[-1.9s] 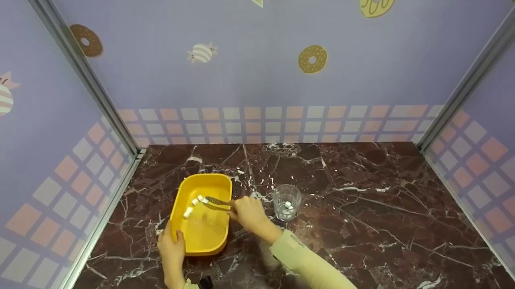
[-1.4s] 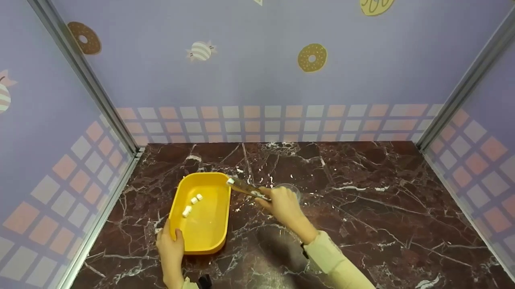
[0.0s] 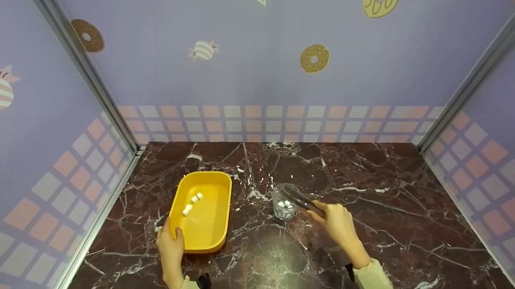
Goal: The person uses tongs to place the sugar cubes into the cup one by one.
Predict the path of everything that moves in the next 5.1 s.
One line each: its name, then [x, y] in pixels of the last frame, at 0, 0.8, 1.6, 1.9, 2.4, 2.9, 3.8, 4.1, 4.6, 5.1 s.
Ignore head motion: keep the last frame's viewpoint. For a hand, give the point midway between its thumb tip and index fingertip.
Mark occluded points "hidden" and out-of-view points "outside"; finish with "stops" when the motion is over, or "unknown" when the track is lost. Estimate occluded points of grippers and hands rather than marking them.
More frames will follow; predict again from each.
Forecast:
metal tongs: [301, 200] [279, 187] [222, 180] [214, 185] [210, 193] [209, 195] [216, 190] [225, 186] [260, 178] [297, 192]
white sugar cube: [200, 195] [200, 195] [200, 195] [200, 195] [199, 195] [199, 195] [204, 186] [210, 180] [241, 168] [278, 179]
right hand: [307, 203] [285, 189] [227, 181] [219, 186] [216, 194] [216, 196] [224, 191] [230, 187] [265, 181] [301, 195]

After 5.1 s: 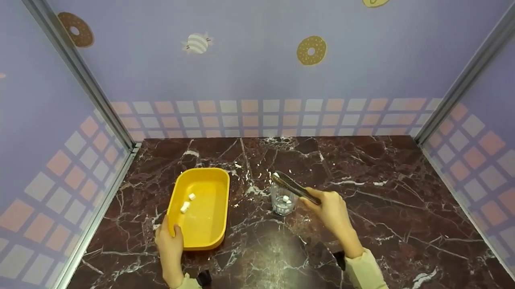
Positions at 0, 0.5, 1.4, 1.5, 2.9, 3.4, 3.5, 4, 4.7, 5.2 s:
metal tongs: [295, 188] [302, 198] [282, 189] [275, 187] [205, 194] [200, 197] [200, 197] [206, 195] [249, 182] [296, 188]
white sugar cube: [192, 197] [192, 197] [192, 197] [192, 197] [192, 197] [192, 197] [191, 195] [196, 194] [231, 175] [278, 176]
right hand: [300, 190] [304, 199] [288, 192] [282, 190] [211, 195] [209, 197] [209, 197] [215, 196] [253, 185] [300, 190]

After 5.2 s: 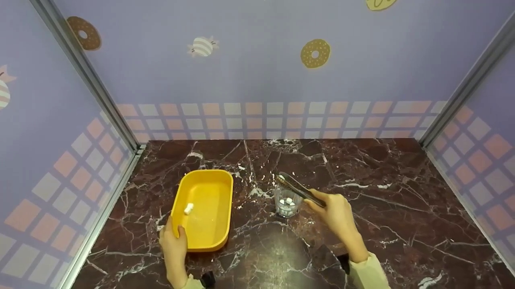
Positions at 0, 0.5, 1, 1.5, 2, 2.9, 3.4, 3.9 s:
metal tongs: [300, 190] [307, 200] [298, 195] [248, 190] [206, 196] [199, 202] [199, 205] [210, 199]
white sugar cube: [190, 206] [190, 206] [190, 206] [190, 206] [190, 206] [190, 206] [190, 203] [198, 196]
right hand: [304, 192] [312, 202] [303, 199] [254, 195] [213, 197] [207, 205] [209, 206] [218, 199]

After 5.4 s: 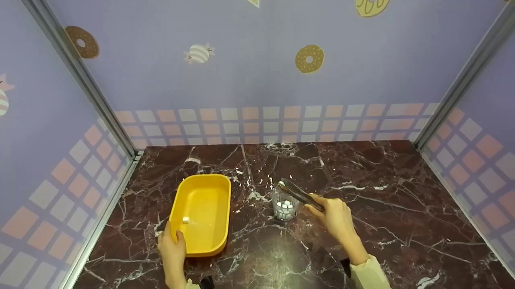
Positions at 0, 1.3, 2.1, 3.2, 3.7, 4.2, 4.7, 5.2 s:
metal tongs: [300, 195] [257, 192] [206, 206] [194, 220] [203, 217] [229, 207] [266, 193] [297, 195]
white sugar cube: [185, 219] [185, 219] [185, 219] [185, 219] [191, 215] [212, 202] [248, 184] [279, 183]
right hand: [304, 197] [264, 196] [212, 207] [206, 220] [212, 217] [233, 207] [273, 195] [300, 197]

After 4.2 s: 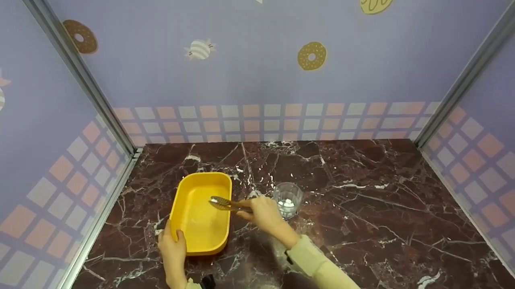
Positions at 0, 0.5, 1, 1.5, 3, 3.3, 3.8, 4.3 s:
metal tongs: [230, 206] [268, 191] [299, 193] [302, 199] [338, 191] [339, 193] [336, 201] [336, 204]
white sugar cube: [214, 201] [250, 182] [281, 182] hidden hidden hidden hidden hidden
right hand: [235, 205] [275, 193] [303, 196] [306, 201] [341, 200] [343, 202] [341, 206] [339, 213]

